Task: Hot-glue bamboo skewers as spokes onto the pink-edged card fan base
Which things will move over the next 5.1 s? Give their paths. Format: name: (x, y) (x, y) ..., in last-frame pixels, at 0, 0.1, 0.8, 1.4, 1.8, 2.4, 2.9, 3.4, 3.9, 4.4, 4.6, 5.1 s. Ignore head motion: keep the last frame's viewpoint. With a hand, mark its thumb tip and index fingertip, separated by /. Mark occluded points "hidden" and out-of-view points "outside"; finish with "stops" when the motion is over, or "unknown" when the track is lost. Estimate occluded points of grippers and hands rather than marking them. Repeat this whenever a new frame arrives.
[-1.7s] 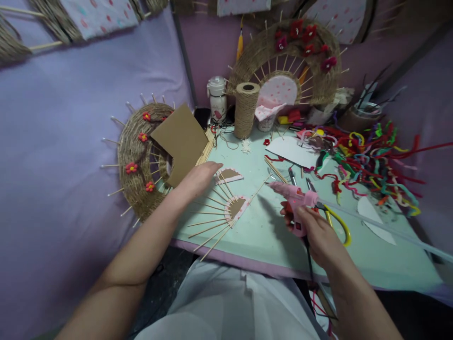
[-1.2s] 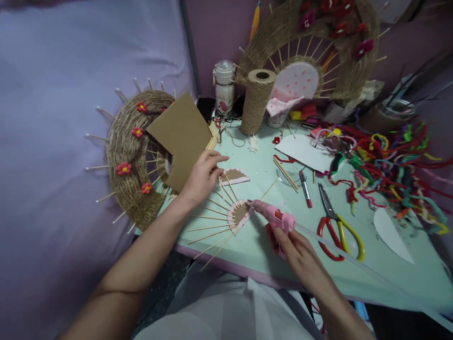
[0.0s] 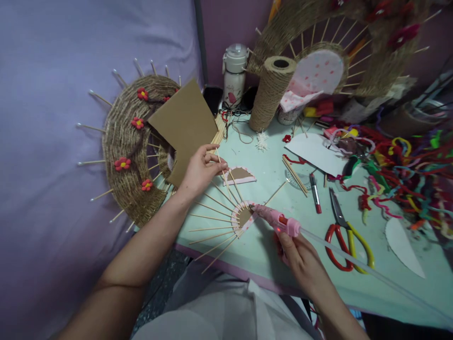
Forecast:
pink hot glue gun: (280, 223) (280, 223) (278, 221) (279, 223) (280, 225) (294, 230) (295, 230) (293, 229) (296, 228) (299, 228) (295, 230) (296, 217)
bamboo skewer: (222, 169) (221, 169) (224, 172) (231, 173) (242, 181) (245, 188) (243, 188) (242, 188) (242, 187) (247, 189) stops
left hand: (226, 164)/(219, 147) (226, 164)/(219, 148) (227, 164)/(221, 148) (233, 160)/(228, 145) (245, 163)/(241, 148) (251, 174)/(247, 161) (250, 176)/(238, 166) (251, 176)/(237, 166) (250, 176)/(237, 167) (249, 182)/(253, 184) (248, 189)/(250, 193) (251, 193)/(250, 201)
right hand: (279, 230)/(281, 252) (279, 230)/(281, 253) (279, 228)/(281, 250) (279, 231)/(284, 255) (282, 234)/(287, 257) (294, 239)/(289, 262) (296, 240)/(288, 258) (294, 240)/(281, 249) (297, 238)/(282, 249) (301, 238)/(281, 242) (297, 241)/(278, 231) (296, 224)/(273, 221)

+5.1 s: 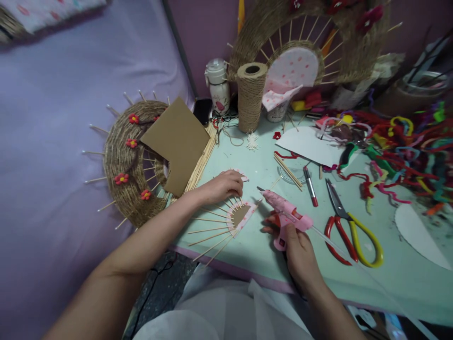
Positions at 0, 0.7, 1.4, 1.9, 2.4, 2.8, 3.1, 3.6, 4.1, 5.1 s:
pink hot glue gun: (287, 212) (280, 210) (297, 224) (294, 224) stops
left hand: (242, 193)/(242, 201) (235, 193)/(242, 197) (225, 197)/(233, 192) (231, 200)/(240, 199) (240, 198)/(240, 197) stops
right hand: (285, 219)/(267, 219) (281, 218)/(261, 214) (301, 231)/(277, 229) (295, 231)/(273, 233) stops

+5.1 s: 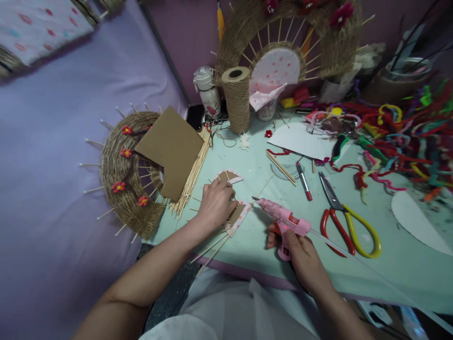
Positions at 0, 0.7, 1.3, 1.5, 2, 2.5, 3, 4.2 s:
left hand: (236, 200)/(234, 198) (236, 200)/(234, 199) (236, 201)/(234, 199) (236, 201)/(234, 199) (236, 200)/(234, 200) (236, 200)/(234, 200) (236, 199)/(237, 198) (219, 204)/(223, 203)

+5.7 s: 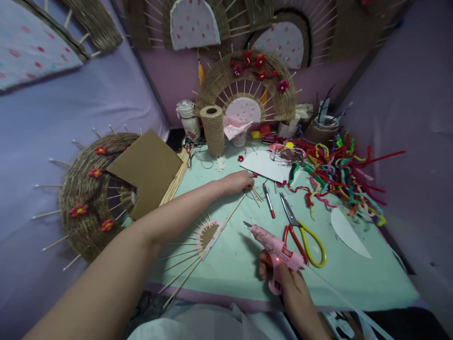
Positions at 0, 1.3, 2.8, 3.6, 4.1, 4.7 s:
pink hot glue gun: (276, 249) (244, 218) (238, 216) (246, 218) (234, 234) (232, 234)
bamboo skewer: (253, 192) hidden (203, 241) (191, 234) (155, 208) (154, 207)
left hand: (248, 186)/(248, 190) (192, 249)/(191, 250) (201, 253)/(199, 249) (190, 237)/(193, 243) (161, 206)/(172, 214) (161, 206)/(170, 212)
right hand: (278, 258)/(259, 260) (247, 224)/(235, 226) (241, 220)/(230, 222) (247, 222)/(237, 228) (229, 241)/(238, 264) (228, 241)/(240, 265)

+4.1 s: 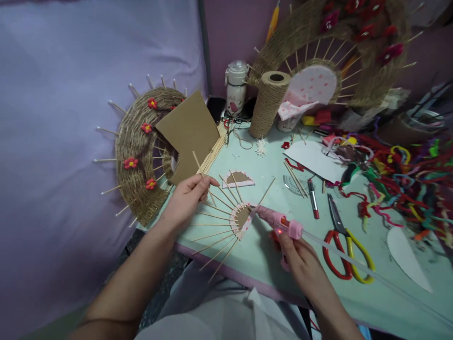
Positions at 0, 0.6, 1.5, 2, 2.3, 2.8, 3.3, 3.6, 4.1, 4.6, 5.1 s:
bamboo skewer: (203, 177) (199, 175) (197, 176) (203, 179) (206, 179) (238, 179) (246, 186) stops
left hand: (212, 176)/(216, 186) (209, 175)/(212, 184) (208, 176)/(211, 184) (212, 178)/(211, 185) (216, 180)/(215, 184) (245, 177)/(233, 149) (253, 186)/(247, 159) (254, 184)/(245, 160) (253, 184)/(246, 157) (253, 184)/(246, 161) (252, 185)/(246, 166)
right hand: (279, 230)/(277, 253) (276, 228)/(280, 254) (275, 228)/(281, 257) (272, 225)/(278, 251) (273, 223)/(278, 249) (280, 230)/(280, 252) (284, 231)/(278, 254) (287, 232)/(278, 252) (288, 231)/(277, 250) (288, 231)/(285, 258) (287, 231)/(286, 260)

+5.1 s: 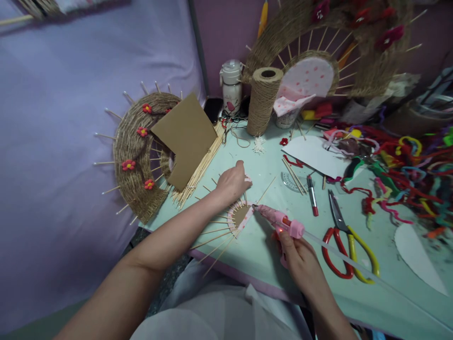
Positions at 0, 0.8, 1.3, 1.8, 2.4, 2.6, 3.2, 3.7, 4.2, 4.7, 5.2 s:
left hand: (249, 183)/(242, 164) (249, 176)/(241, 158) (250, 209)/(249, 195) (252, 210)/(247, 195) (242, 204)/(247, 194) (241, 199)/(247, 193) (246, 201)/(246, 199) stops
right hand: (280, 228)/(280, 257) (280, 229)/(271, 247) (283, 231)/(273, 249) (283, 231)/(273, 247) (283, 231)/(271, 245) (283, 231)/(273, 250) (283, 230)/(270, 245) (283, 230)/(269, 242) stops

